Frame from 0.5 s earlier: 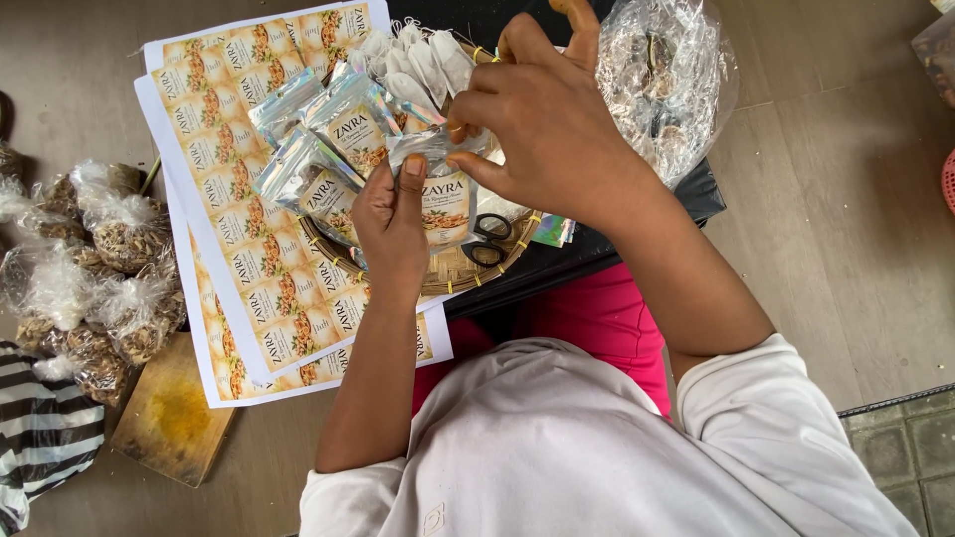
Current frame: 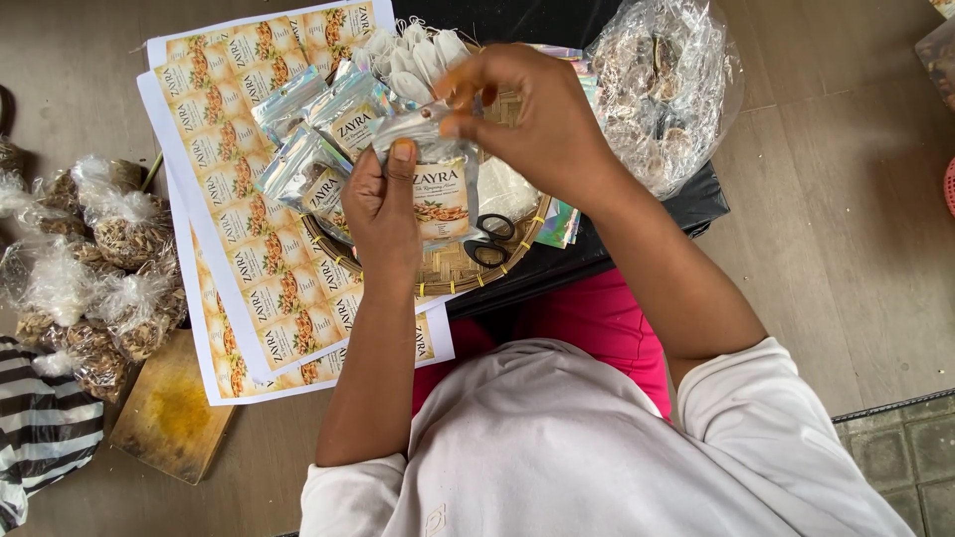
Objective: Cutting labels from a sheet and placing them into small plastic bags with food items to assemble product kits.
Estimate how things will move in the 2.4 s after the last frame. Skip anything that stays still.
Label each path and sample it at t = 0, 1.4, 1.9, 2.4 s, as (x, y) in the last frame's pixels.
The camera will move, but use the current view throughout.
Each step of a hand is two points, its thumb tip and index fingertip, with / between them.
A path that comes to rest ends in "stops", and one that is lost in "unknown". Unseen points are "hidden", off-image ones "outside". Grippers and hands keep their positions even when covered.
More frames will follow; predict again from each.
left hand: (403, 145)/(422, 148) (419, 142)/(422, 115) (429, 147)/(430, 129) (434, 148)/(437, 126)
right hand: (435, 125)/(440, 95) (465, 135)/(467, 100) (467, 117)/(469, 117) (475, 157)/(475, 145)

